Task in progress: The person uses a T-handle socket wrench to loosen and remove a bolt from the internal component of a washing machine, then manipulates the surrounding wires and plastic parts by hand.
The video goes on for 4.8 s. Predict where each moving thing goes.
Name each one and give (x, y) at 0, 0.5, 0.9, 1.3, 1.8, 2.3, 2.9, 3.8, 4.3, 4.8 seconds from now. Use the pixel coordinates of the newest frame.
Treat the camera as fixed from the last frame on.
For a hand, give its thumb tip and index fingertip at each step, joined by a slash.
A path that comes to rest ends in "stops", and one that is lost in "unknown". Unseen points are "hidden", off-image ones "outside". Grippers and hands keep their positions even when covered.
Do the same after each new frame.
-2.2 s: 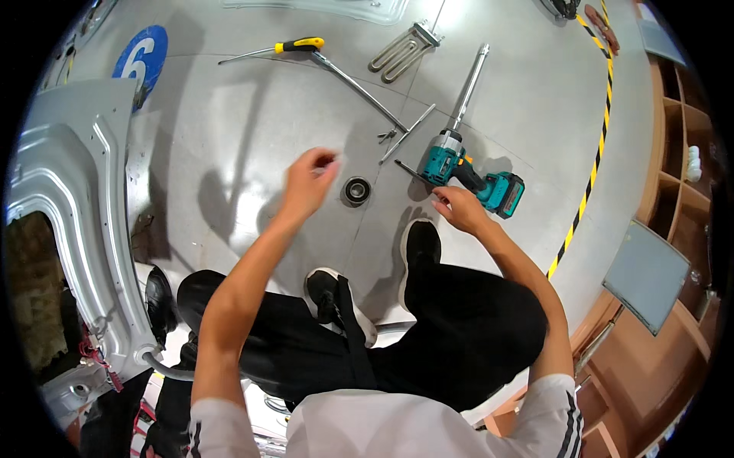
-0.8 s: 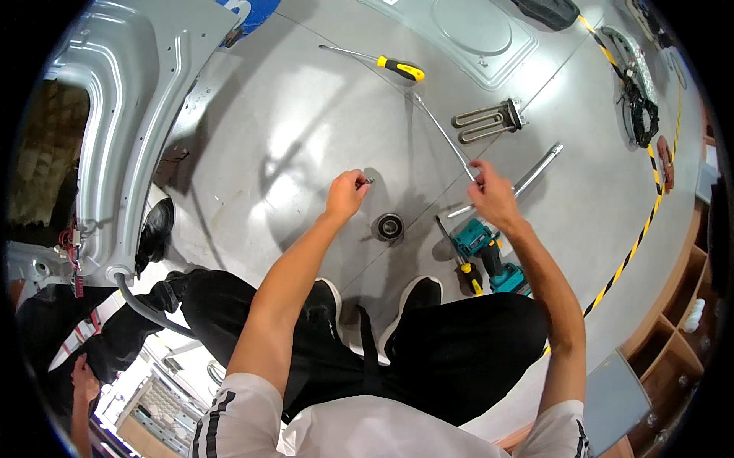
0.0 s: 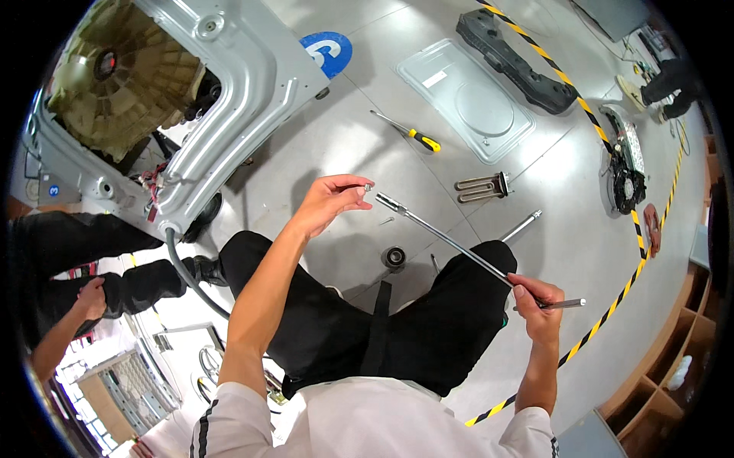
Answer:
steel T-handle socket wrench: (456, 245) (443, 252) (440, 253) (416, 259) (333, 193) (264, 111) (267, 100) (250, 107) (259, 83) (258, 71)
small metal bolt: (366, 188) (342, 219) (332, 238) (280, 229) (223, 129) (203, 72) hidden hidden hidden hidden
left hand: (363, 191)/(371, 183) (338, 217)/(350, 207) (326, 234)/(340, 222) (292, 229)/(302, 222) (248, 133)/(262, 131) (216, 73)/(223, 69) (226, 67)/(235, 63) (223, 68)/(225, 69) (226, 66)/(234, 66) (224, 63)/(230, 62)
right hand: (518, 289)/(513, 278) (524, 290)/(516, 283) (523, 283)/(514, 276) (498, 293)/(490, 285) (393, 287)/(381, 263) (235, 163)/(207, 139) (234, 141)/(211, 121) (204, 133)/(215, 45) (212, 108)/(202, 94) (199, 104)/(175, 92)

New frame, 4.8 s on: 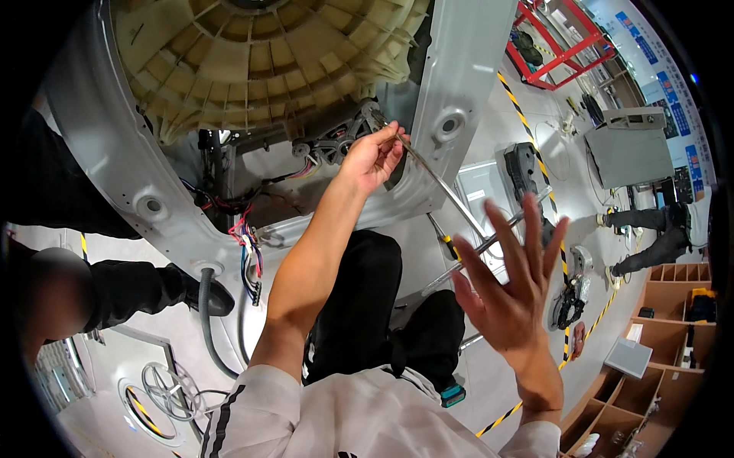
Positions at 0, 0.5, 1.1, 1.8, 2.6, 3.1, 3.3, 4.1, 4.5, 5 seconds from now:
steel T-handle socket wrench: (442, 185) (447, 184) (443, 178) (447, 174) (441, 182) (443, 209) (440, 225) (409, 274) (399, 276) (401, 275)
left hand: (390, 123)/(397, 129) (393, 122)/(401, 129) (390, 123)/(404, 132) (396, 124)/(406, 132) (397, 127)/(398, 141) (401, 145)/(406, 155) (405, 157)/(406, 167) (386, 212)/(388, 218) (379, 209)/(381, 212) (389, 216)/(387, 223)
right hand: (478, 268)/(473, 241) (497, 223)/(502, 189) (495, 217)/(491, 190) (486, 219)/(457, 256) (494, 254)/(484, 220) (462, 286)/(481, 256) (462, 294)/(478, 273) (422, 329)/(427, 322) (408, 332)/(413, 322) (407, 329)/(414, 319)

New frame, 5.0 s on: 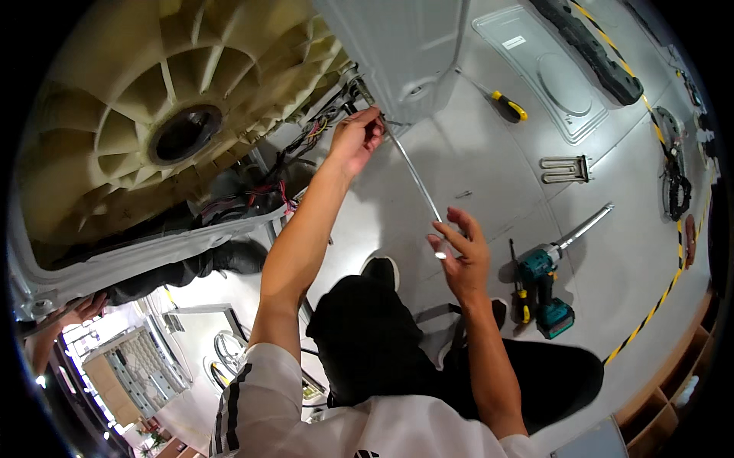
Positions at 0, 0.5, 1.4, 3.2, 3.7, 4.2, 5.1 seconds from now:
steel T-handle socket wrench: (412, 168) (411, 162) (416, 176) (414, 168) (401, 158) (411, 159) (428, 196)
left hand: (376, 108)/(377, 116) (379, 144)/(389, 149) (411, 146)/(411, 159) (411, 145)/(407, 155) (404, 150)/(408, 155) (410, 140)/(410, 152) (362, 83)/(368, 85)
right hand: (442, 238)/(442, 220) (465, 215)/(443, 217) (464, 238)/(455, 239) (439, 208)/(461, 190) (412, 202)/(430, 210) (423, 190)/(428, 185) (443, 232)/(435, 223)

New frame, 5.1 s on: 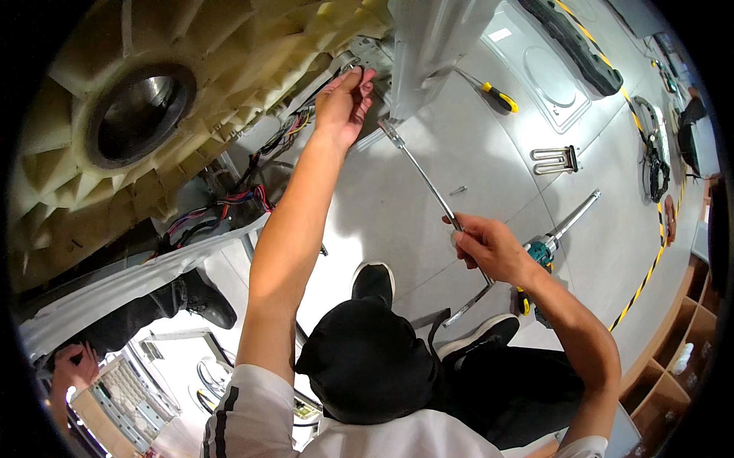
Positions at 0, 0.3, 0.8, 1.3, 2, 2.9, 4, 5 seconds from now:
steel T-handle socket wrench: (438, 196) (438, 190) (425, 180) (424, 187) (412, 231) hidden (403, 234) (359, 209)
right hand: (459, 236)/(446, 225) (455, 223)/(444, 207) (440, 209)/(433, 197) (433, 212)/(430, 200) (429, 247)/(428, 238) unknown

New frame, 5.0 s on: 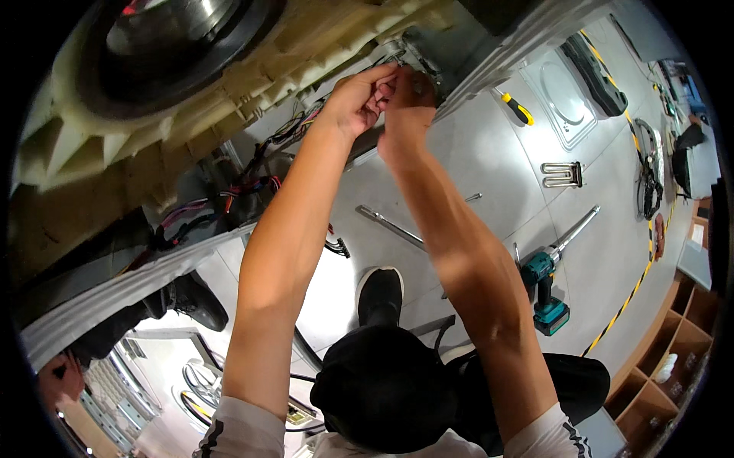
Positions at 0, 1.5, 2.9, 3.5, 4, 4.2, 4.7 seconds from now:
left hand: (392, 66)/(396, 73) (338, 68)/(351, 72) (339, 70)/(351, 71) (338, 69)/(351, 70) (315, 74)/(337, 73) (329, 88)/(345, 90) (334, 78)/(356, 80)
right hand: (409, 71)/(401, 73) (394, 63)/(394, 62) (393, 59)/(388, 63) (401, 55)/(385, 65) (358, 70)/(360, 71) (348, 69)/(348, 68) (376, 72)/(370, 77)

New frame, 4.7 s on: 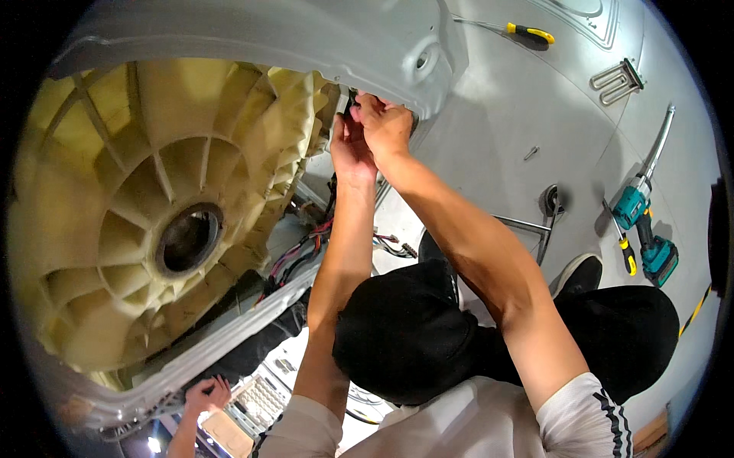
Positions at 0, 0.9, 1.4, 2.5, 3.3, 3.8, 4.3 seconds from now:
right hand: (360, 96)/(361, 100) (360, 90)/(366, 84) (359, 80)/(364, 90) (363, 85)/(369, 92) (359, 77)/(358, 104) (354, 91)/(358, 87) (356, 83)/(359, 89)

